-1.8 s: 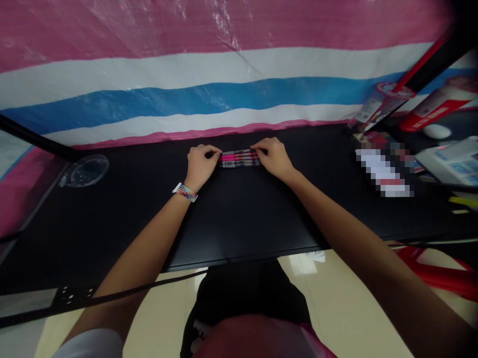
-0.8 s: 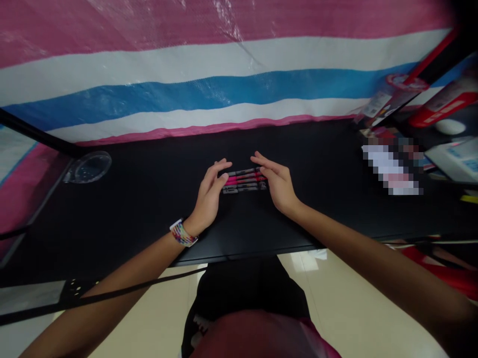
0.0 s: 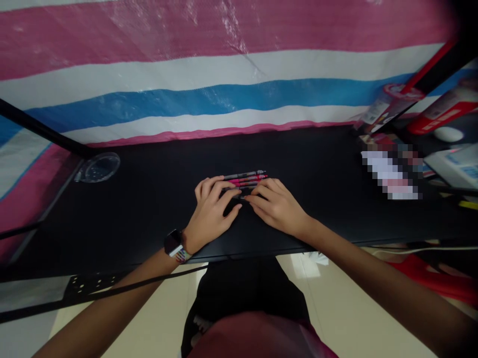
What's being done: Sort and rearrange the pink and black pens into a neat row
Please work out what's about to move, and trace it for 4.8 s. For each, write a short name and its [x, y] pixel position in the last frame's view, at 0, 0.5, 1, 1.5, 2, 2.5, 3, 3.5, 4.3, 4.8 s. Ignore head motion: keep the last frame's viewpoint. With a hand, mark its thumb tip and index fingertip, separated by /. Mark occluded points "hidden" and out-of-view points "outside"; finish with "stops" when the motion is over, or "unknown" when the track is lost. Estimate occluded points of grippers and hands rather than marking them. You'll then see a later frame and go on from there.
black pen: [243, 197] [243, 155] [241, 149] [241, 151] [236, 149] [238, 147] [238, 146] [241, 142] [238, 149] [238, 150]
left hand: [238, 204]/[241, 194] [236, 161]/[241, 151] [232, 154]/[235, 148] [232, 155]/[235, 151] [232, 152]/[229, 150] [226, 146]/[221, 145] [217, 140]/[217, 156] [217, 145]/[217, 144] [229, 153]/[225, 150] [230, 154]/[223, 138]
right hand: [252, 202]/[244, 201] [256, 143]/[251, 152] [255, 144]/[255, 146] [255, 148]/[253, 146] [253, 149]/[253, 147] [255, 146]/[254, 144] [258, 144]/[257, 143] [266, 140]/[266, 137] [257, 149]/[256, 146] [255, 149]/[254, 147]

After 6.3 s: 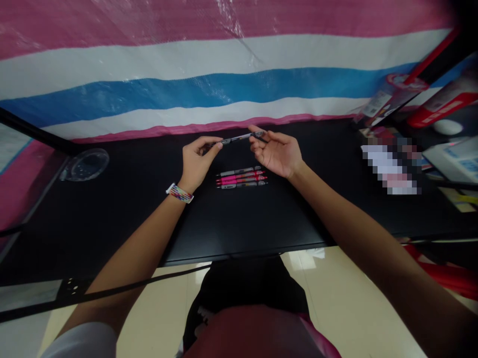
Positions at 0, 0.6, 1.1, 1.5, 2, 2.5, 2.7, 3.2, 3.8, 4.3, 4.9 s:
black pen: [239, 138] [241, 138] [241, 138] [235, 144] [238, 147] [240, 147] [240, 143] [237, 147] [237, 156] [240, 168] [238, 168]
left hand: [224, 143]/[222, 141] [227, 145]/[225, 142] [226, 145]/[224, 142] [229, 148]/[227, 146] [231, 149]/[227, 162] [230, 152]/[230, 153] [228, 151]/[228, 150] [229, 152]/[227, 150] [229, 159]/[229, 158] [229, 167]/[231, 168] [227, 164]/[230, 166]
right hand: [262, 131]/[250, 132] [267, 121]/[252, 131] [264, 124]/[256, 128] [252, 131]/[250, 135] [251, 135]/[250, 142] [250, 134]/[249, 141] [257, 127]/[248, 135] [252, 131]/[249, 136] [248, 156]/[248, 153] [254, 166]/[250, 165] [248, 169]/[246, 174]

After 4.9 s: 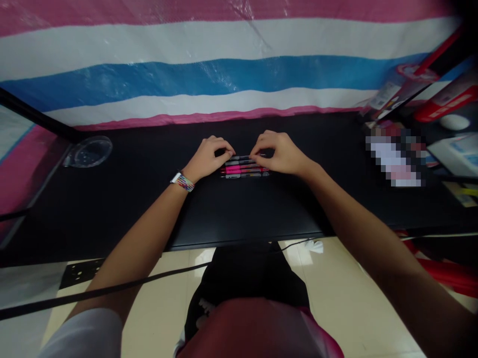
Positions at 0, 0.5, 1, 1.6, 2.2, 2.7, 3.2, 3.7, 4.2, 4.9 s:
black pen: [245, 175] [238, 178] [239, 165] [242, 139] [242, 136] [240, 134] [238, 132] [244, 130] [241, 135] [241, 134]
left hand: [231, 154]/[234, 157] [229, 146]/[233, 154] [235, 141]/[235, 153] [231, 138]/[229, 140] [230, 132]/[225, 143] [229, 135]/[220, 136] [220, 125]/[216, 144] [223, 134]/[221, 136] [221, 127]/[224, 129] [226, 132]/[225, 143]
right hand: [252, 159]/[251, 164] [243, 179]/[248, 181] [245, 171]/[245, 171] [257, 134]/[259, 135] [258, 133]/[258, 130] [259, 132]/[260, 131] [260, 132]/[262, 129] [268, 130]/[268, 125] [260, 134]/[260, 129] [260, 133]/[260, 130]

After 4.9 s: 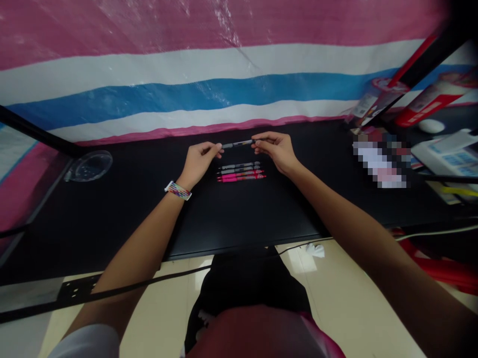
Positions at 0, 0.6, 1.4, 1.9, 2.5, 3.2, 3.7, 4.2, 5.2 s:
black pen: [236, 144] [240, 141] [240, 142] [239, 140] [237, 152] [240, 163] stops
pink pen: [241, 178] [241, 178] [241, 178] [241, 178] [241, 178] [241, 178] [241, 178] [235, 182] [235, 149]
left hand: [221, 143]/[221, 153] [224, 147]/[221, 146] [225, 147]/[222, 146] [225, 148]/[223, 147] [227, 155]/[225, 151] [227, 163]/[227, 165] [224, 162]/[228, 163] [223, 160]/[226, 163] [226, 152]/[225, 151]
right hand: [253, 143]/[253, 140] [263, 133]/[250, 134] [261, 132]/[253, 134] [263, 128]/[252, 135] [251, 152]/[250, 149] [256, 160]/[252, 162] [257, 159]/[252, 160] [240, 183]/[241, 185] [248, 147]/[252, 147]

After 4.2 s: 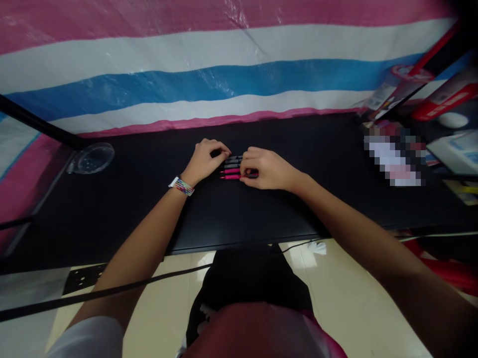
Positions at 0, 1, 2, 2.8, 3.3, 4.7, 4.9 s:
pink pen: [238, 177] [240, 142] [240, 139] [242, 131] [240, 140] [241, 139] [242, 136]
left hand: [227, 154]/[230, 157] [230, 145]/[229, 144] [225, 137]/[221, 141] [216, 136]/[218, 133] [223, 135]/[220, 149] [227, 145]/[226, 141] [228, 142]/[226, 139]
right hand: [243, 178]/[245, 180] [254, 140]/[257, 140] [256, 138]/[258, 136] [269, 132]/[269, 126] [258, 140]/[259, 135] [258, 139]/[258, 135] [262, 134]/[258, 129]

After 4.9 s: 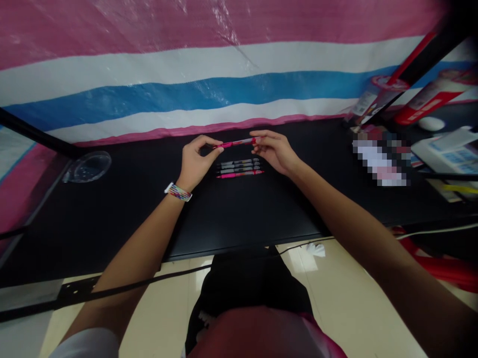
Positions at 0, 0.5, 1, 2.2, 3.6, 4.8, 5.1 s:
black pen: [240, 169] [240, 169] [240, 169] [240, 169] [240, 169] [242, 172] [231, 173]
pink pen: [237, 143] [238, 139] [239, 140] [238, 140] [238, 158] [240, 160] [230, 162]
left hand: [224, 149]/[222, 146] [221, 145]/[219, 141] [225, 146]/[222, 143] [223, 146]/[221, 142] [224, 160]/[227, 158] [222, 154]/[230, 154] [216, 148]/[223, 152]
right hand: [256, 141]/[252, 136] [260, 127]/[246, 136] [263, 127]/[250, 136] [263, 130]/[252, 133] [256, 157]/[249, 157] [251, 148]/[244, 150] [236, 169]/[238, 174]

